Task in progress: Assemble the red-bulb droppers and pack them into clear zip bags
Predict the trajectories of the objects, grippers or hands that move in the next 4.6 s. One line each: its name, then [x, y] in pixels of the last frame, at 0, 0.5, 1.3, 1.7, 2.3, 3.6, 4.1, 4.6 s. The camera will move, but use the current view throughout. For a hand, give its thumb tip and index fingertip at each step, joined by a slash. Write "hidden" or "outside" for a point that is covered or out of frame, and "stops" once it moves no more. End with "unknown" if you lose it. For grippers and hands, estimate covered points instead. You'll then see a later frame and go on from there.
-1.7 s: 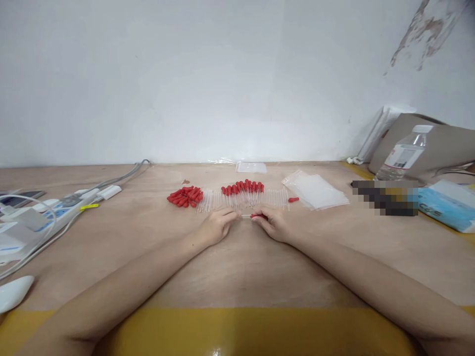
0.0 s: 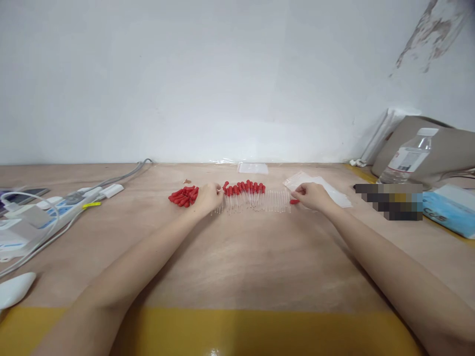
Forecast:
red rubber bulb: [295, 202] [293, 201] [292, 190] [257, 211] [257, 212] [259, 216] [258, 219] [265, 182]
clear dropper tube: hidden hidden [225, 181] [240, 207] [241, 211] [244, 217] [244, 220] [256, 201]
left hand: [222, 191]/[221, 191] [219, 193]/[217, 194] [223, 186]/[220, 186] [232, 213]/[239, 209] [231, 216]/[242, 211] [238, 219]/[242, 216] [240, 223]/[245, 220] [231, 209]/[234, 201]
right hand: [293, 193]/[297, 196] [293, 202]/[296, 202] [282, 193]/[286, 192] [257, 213]/[251, 212] [256, 216]/[251, 214] [256, 219]/[254, 219] [251, 223]/[251, 222] [258, 185]/[260, 184]

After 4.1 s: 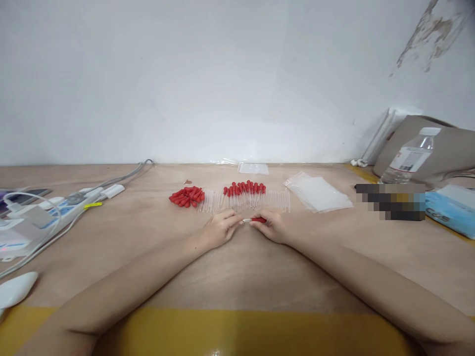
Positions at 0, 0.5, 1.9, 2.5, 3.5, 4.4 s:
red rubber bulb: [258, 220] [266, 182] hidden hidden [265, 189] [265, 189]
clear dropper tube: [245, 221] [256, 201] hidden hidden hidden hidden
red rubber bulb: hidden hidden hidden [219, 197] [237, 216] [241, 224]
clear dropper tube: hidden hidden hidden [265, 189] [250, 216] [251, 224]
left hand: [241, 223]/[246, 220] [232, 209]/[235, 201] [204, 194]/[203, 195] [218, 201]/[221, 191] [240, 217]/[244, 216] [246, 227]/[247, 228]
right hand: [252, 223]/[252, 223] [259, 186]/[260, 184] [263, 200]/[263, 200] [273, 192]/[271, 191] [256, 219]/[251, 220] [255, 224]/[256, 232]

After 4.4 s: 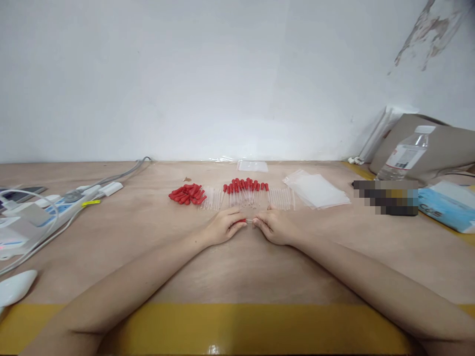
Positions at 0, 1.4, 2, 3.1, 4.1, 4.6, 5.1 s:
red rubber bulb: hidden [199, 191] [229, 204] [242, 216] [242, 216] [263, 183] hidden
clear dropper tube: hidden hidden [266, 182] [253, 215] [251, 218] hidden hidden
left hand: [246, 224]/[247, 224] [201, 195]/[198, 198] [232, 205]/[234, 203] [246, 219]/[247, 220] [245, 221]/[247, 213] [197, 191]/[193, 187] [191, 190]/[193, 182]
right hand: [255, 221]/[256, 229] [271, 198]/[275, 197] [268, 186]/[266, 186] [261, 214]/[256, 215] [252, 218]/[254, 229] [257, 185]/[260, 193] [272, 198]/[277, 203]

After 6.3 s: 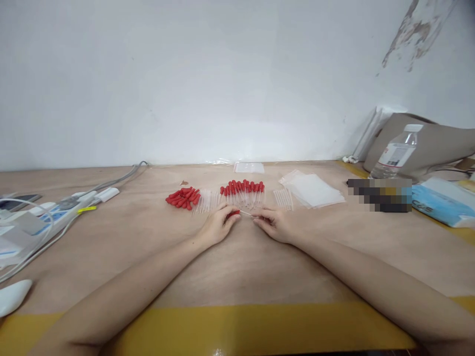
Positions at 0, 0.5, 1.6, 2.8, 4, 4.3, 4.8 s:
red rubber bulb: [235, 213] [239, 222] [244, 200] hidden hidden hidden hidden
clear dropper tube: [248, 215] [250, 222] [257, 205] hidden hidden hidden hidden
red rubber bulb: hidden hidden hidden [189, 190] [234, 212] [237, 213] [240, 220]
clear dropper tube: hidden hidden hidden hidden [257, 208] [251, 214] [250, 220]
left hand: [238, 214]/[241, 214] [243, 223]/[244, 225] [224, 208]/[222, 187] [193, 191]/[191, 191] [237, 213]/[240, 211] [240, 217]/[242, 214] [241, 223]/[245, 225]
right hand: [256, 220]/[250, 216] [258, 222]/[252, 222] [257, 207]/[264, 216] [265, 204]/[266, 198] [261, 212]/[261, 212] [256, 218]/[256, 218] [255, 219]/[254, 221]

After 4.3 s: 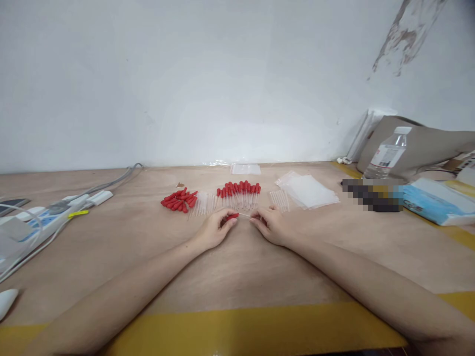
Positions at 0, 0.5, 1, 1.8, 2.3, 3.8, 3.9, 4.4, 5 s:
red rubber bulb: [233, 216] [236, 223] [234, 226] [264, 188] stops
clear dropper tube: [247, 217] [246, 222] [246, 227] [268, 199] stops
red rubber bulb: hidden hidden hidden hidden hidden [231, 214] [233, 215] [235, 224] [235, 225]
clear dropper tube: hidden hidden hidden hidden [273, 196] [246, 215] [246, 217] [247, 223] [246, 224]
left hand: [236, 219]/[238, 217] [238, 226]/[241, 227] [241, 229]/[241, 230] [188, 194]/[185, 194] [189, 194]/[192, 192] [236, 216]/[237, 218] [236, 217]/[238, 219] [241, 227]/[241, 228] [242, 227]/[241, 229]
right hand: [253, 220]/[252, 220] [252, 222]/[251, 223] [249, 224]/[251, 234] [265, 192]/[271, 197] [274, 199]/[277, 201] [255, 219]/[249, 218] [254, 220]/[250, 220] [256, 222]/[253, 222] [250, 221]/[252, 231]

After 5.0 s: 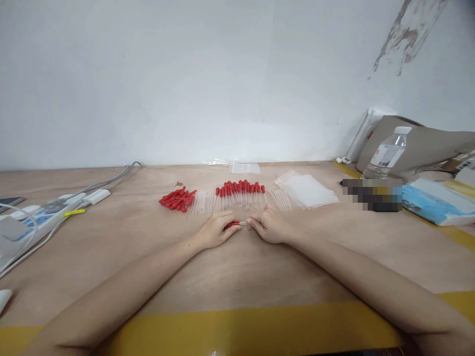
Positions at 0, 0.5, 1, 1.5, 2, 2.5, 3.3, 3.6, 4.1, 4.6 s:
red rubber bulb: [234, 224] [267, 184] hidden hidden hidden hidden hidden hidden hidden hidden
clear dropper tube: [245, 223] [272, 196] hidden hidden hidden hidden hidden hidden hidden hidden
red rubber bulb: hidden hidden hidden [183, 194] [232, 212] [233, 213] [236, 224] [236, 226] [240, 217] [265, 188]
clear dropper tube: hidden hidden hidden [277, 198] [269, 189] [248, 212] [249, 223] [248, 225] [254, 219] [268, 199]
left hand: [240, 226]/[239, 228] [186, 197]/[184, 195] [188, 199]/[184, 200] [191, 195]/[187, 195] [235, 216]/[236, 214] [236, 216]/[237, 214] [242, 226]/[243, 227] [242, 228]/[242, 231] [235, 225]/[237, 206] [182, 199]/[180, 198]
right hand: [248, 221]/[251, 231] [270, 191]/[272, 195] [264, 191]/[266, 194] [276, 198]/[280, 198] [272, 191]/[273, 193] [255, 217]/[251, 215] [255, 221]/[253, 223] [251, 224]/[253, 230] [256, 218]/[256, 224] [265, 194]/[270, 199]

